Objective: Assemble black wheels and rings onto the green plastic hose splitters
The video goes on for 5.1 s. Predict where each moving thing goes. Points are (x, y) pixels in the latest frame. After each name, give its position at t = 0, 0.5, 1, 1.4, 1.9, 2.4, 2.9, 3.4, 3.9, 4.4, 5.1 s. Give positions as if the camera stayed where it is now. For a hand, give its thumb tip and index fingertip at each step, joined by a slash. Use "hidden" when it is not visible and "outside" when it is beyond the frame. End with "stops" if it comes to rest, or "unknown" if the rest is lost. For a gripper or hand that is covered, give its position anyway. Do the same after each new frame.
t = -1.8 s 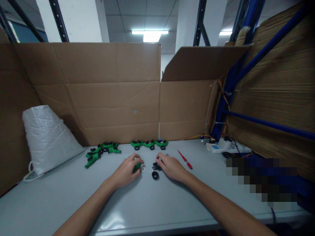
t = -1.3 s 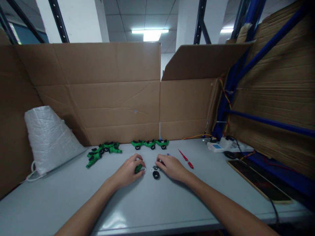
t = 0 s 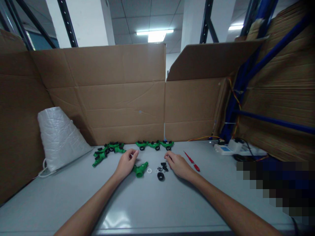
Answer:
green Y-shaped hose splitter: (140, 170) (140, 170) (140, 170) (140, 170) (140, 170) (140, 170) (140, 171) (140, 169) (140, 169) (138, 161) (138, 154)
left hand: (139, 152)/(139, 156) (134, 150)/(132, 154) (130, 153)/(129, 154) (131, 156)/(130, 159) (131, 156)/(130, 159) (136, 154)/(134, 161) (144, 165)/(139, 165) (144, 180)/(139, 167) (144, 177)/(138, 168) (145, 165)/(138, 162) (142, 158)/(141, 154)
right hand: (167, 158)/(166, 160) (167, 157)/(166, 160) (166, 158)/(166, 161) (167, 159)/(168, 163) stops

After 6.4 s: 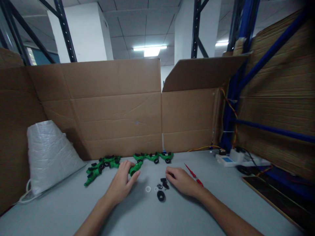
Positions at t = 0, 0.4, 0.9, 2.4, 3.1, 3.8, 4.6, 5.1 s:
green Y-shaped hose splitter: (134, 169) (134, 169) (133, 166) (146, 176) (145, 172) (136, 167) stops
left hand: (138, 172)/(136, 171) (134, 169)/(134, 174) (135, 170)/(135, 167) (148, 185)/(147, 167) (147, 175)/(144, 176) (141, 168)/(138, 172) (140, 168)/(136, 167) (140, 168)/(137, 169)
right hand: (168, 175)/(169, 181) (167, 175)/(170, 181) (167, 175)/(170, 181) (157, 170)/(155, 169) (158, 170)/(156, 167) (160, 171)/(158, 172) (160, 180)/(162, 180) (162, 179)/(161, 176)

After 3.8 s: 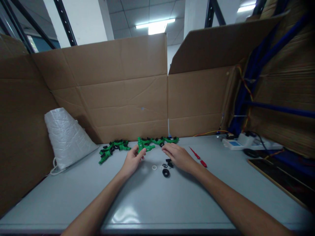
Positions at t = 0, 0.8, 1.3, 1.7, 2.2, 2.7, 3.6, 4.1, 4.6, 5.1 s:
green Y-shaped hose splitter: (142, 148) (141, 148) (142, 148) (147, 151) (148, 154) (148, 156) (153, 159) stops
small black valve lever: (168, 161) (168, 159) (167, 156) (168, 154) (165, 150) (161, 151) (157, 151) (155, 153) stops
left hand: (147, 149)/(144, 153) (145, 149)/(142, 149) (146, 149)/(143, 150) (149, 152)/(146, 151) (149, 152)/(146, 157) (148, 152)/(145, 152) (148, 161)/(145, 159) (154, 159)/(155, 156) (151, 157)/(153, 157) (150, 156)/(151, 156)
right hand: (164, 152)/(162, 153) (165, 160)/(166, 160) (166, 159)/(166, 157) (168, 159)/(167, 156) (163, 153)/(162, 150) (161, 153)/(156, 151) (160, 153)/(159, 150) (158, 154)/(157, 154) (159, 154)/(157, 152) (158, 156)/(157, 155)

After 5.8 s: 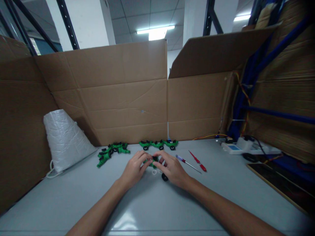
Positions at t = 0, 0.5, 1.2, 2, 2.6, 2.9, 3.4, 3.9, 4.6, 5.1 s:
green Y-shaped hose splitter: (152, 164) (152, 164) (153, 164) (153, 164) (153, 163) (153, 164) (153, 163) (152, 163) (152, 155) (155, 158)
small black valve lever: (155, 158) (154, 159) (155, 160) (154, 157) (154, 157) (153, 158) (154, 157) (156, 156) (158, 154) (160, 154)
left hand: (151, 162)/(153, 162) (152, 162)/(152, 161) (152, 163)/(155, 159) (151, 161)/(151, 161) (151, 162)/(152, 160) (151, 162)/(151, 160) (151, 161)/(152, 159) (149, 166)/(149, 160) (149, 160)/(148, 154) (153, 164)/(153, 158)
right hand: (155, 163)/(153, 159) (156, 162)/(153, 161) (155, 165)/(153, 160) (157, 160)/(154, 158) (159, 159)/(156, 159) (158, 159)/(156, 160) (159, 159)/(156, 159) (160, 159)/(153, 157) (162, 155)/(157, 156) (162, 154)/(159, 154)

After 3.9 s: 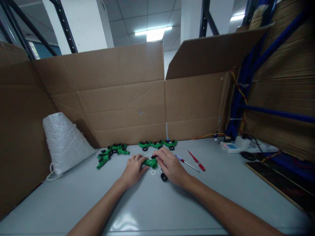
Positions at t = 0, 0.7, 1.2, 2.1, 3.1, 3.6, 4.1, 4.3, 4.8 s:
green Y-shaped hose splitter: (152, 163) (150, 155) (154, 158) (151, 157) (151, 161) (150, 162) (149, 164) stops
left hand: (148, 167)/(148, 160) (148, 161)/(147, 155) (152, 165)/(152, 159) (150, 163)/(151, 157) (151, 160)/(154, 158) (150, 159)/(151, 155) (150, 159)/(152, 156) (151, 160)/(152, 157) (152, 161)/(150, 162)
right hand: (158, 159)/(152, 157) (160, 155)/(155, 157) (160, 154)/(158, 155) (156, 157)/(156, 158) (155, 156)/(155, 155) (155, 158)/(157, 160) (155, 158)/(159, 167) stops

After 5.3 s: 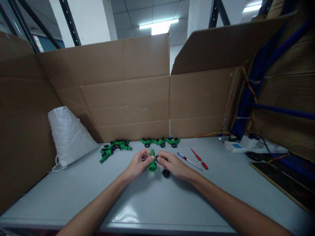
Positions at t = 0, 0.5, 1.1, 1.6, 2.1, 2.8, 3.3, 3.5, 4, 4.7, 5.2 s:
green Y-shaped hose splitter: (153, 162) (152, 157) (150, 154) (151, 156) (152, 155) (151, 155) (151, 155) (150, 156) (149, 156) (148, 158) (148, 159)
left hand: (154, 157)/(151, 158) (151, 153)/(155, 154) (156, 159)/(152, 147) (158, 163)/(154, 150) (157, 160)/(158, 150) (156, 157)/(157, 152) (156, 157)/(156, 154) (156, 157)/(156, 155) (155, 155)/(154, 156) (154, 153)/(151, 158) (155, 153)/(150, 159)
right hand: (157, 158)/(162, 164) (153, 160)/(158, 167) (157, 153)/(159, 163) (156, 156)/(156, 148) (157, 155)/(156, 149) (158, 152)/(157, 149) (157, 153)/(157, 150) (157, 154)/(157, 151) (156, 156)/(157, 152) (153, 160)/(157, 156) (152, 162)/(158, 158)

